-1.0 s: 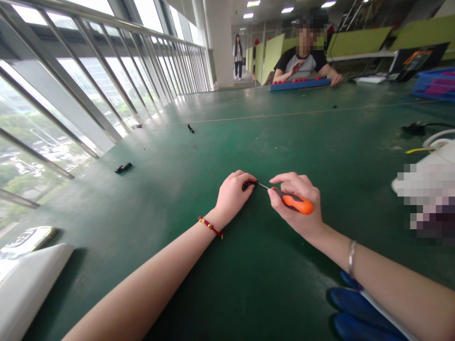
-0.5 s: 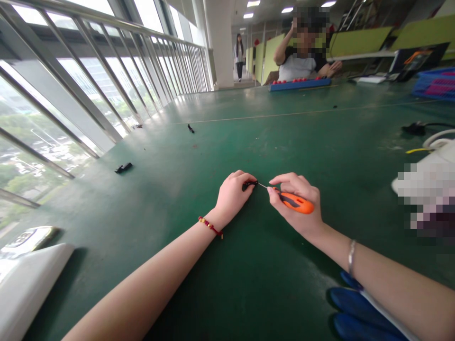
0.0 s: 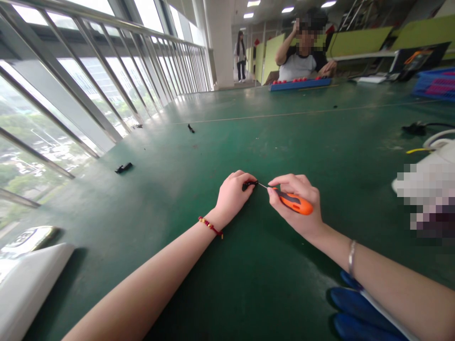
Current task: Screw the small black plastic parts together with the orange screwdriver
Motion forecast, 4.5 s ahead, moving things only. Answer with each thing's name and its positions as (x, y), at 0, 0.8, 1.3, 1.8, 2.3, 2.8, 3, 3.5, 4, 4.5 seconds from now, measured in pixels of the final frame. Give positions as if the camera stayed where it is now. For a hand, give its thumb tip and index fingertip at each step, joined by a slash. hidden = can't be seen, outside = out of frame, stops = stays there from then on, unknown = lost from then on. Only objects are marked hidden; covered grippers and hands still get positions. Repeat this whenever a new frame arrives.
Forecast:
orange and gray screwdriver: (287, 199) (287, 199) (289, 197) (289, 191) (286, 187) (288, 186) (287, 199) (287, 199) (288, 194) (287, 200)
right hand: (270, 190)/(270, 189) (271, 191)/(278, 172) (271, 191)/(288, 162) (274, 190)/(285, 166) (273, 190)/(284, 168) (274, 189)/(283, 168) (270, 190)/(271, 185) (271, 190)/(275, 177) (274, 190)/(282, 169) (271, 190)/(271, 187)

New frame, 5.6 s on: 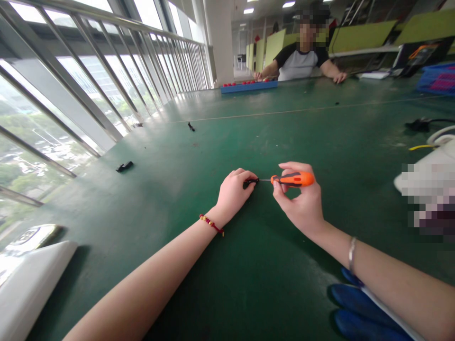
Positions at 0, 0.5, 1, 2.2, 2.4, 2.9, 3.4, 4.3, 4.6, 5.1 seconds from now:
orange and gray screwdriver: (287, 179) (289, 196) (290, 193) (286, 190) (289, 197) (290, 198) (288, 189) (290, 197) (288, 189) (288, 192)
right hand: (276, 184)/(280, 170) (273, 188)/(272, 185) (273, 187)/(273, 184) (273, 187)/(274, 177) (272, 188)/(277, 172) (273, 188)/(277, 172) (274, 188)/(277, 171) (273, 188)/(273, 191) (274, 187)/(274, 177) (274, 187)/(273, 181)

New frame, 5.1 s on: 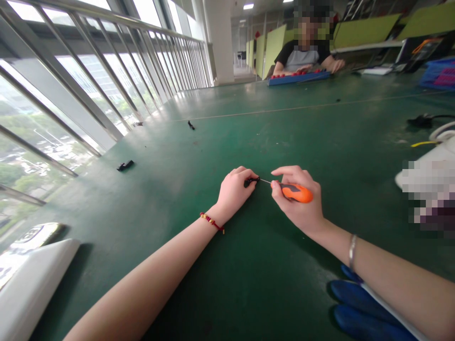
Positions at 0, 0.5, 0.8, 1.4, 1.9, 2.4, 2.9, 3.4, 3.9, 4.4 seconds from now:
right hand: (273, 184)/(272, 178) (273, 184)/(271, 182) (272, 186)/(273, 177) (272, 185)/(273, 185) (273, 183)/(273, 184) (272, 184)/(274, 179) (273, 183)/(276, 187) (274, 182)/(276, 175) (274, 183)/(277, 173) (273, 184)/(273, 183)

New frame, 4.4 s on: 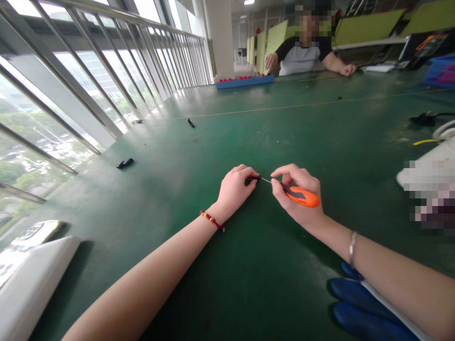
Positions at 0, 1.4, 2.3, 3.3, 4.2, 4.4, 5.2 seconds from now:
orange and gray screwdriver: (292, 192) (290, 191) (289, 191) (293, 194) (290, 175) (292, 184) (298, 192)
right hand: (274, 182)/(273, 181) (273, 183)/(274, 178) (273, 183)/(277, 191) (277, 187)/(279, 194) (286, 161)/(283, 178) (286, 178)/(283, 184) (284, 187)/(288, 186)

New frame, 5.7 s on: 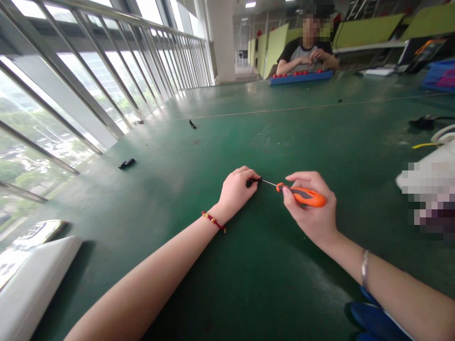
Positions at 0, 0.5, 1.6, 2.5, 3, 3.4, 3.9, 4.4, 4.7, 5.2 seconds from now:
left hand: (255, 183)/(260, 182) (255, 183)/(260, 182) (255, 183)/(260, 182) (255, 183)/(258, 181) (256, 180)/(253, 175) (249, 181)/(255, 180) (254, 182)/(256, 181) stops
right hand: (284, 190)/(288, 184) (284, 191)/(295, 173) (283, 191)/(286, 184) (285, 190)/(285, 194) (284, 190)/(285, 195) (285, 189)/(285, 195) (283, 189)/(284, 196) stops

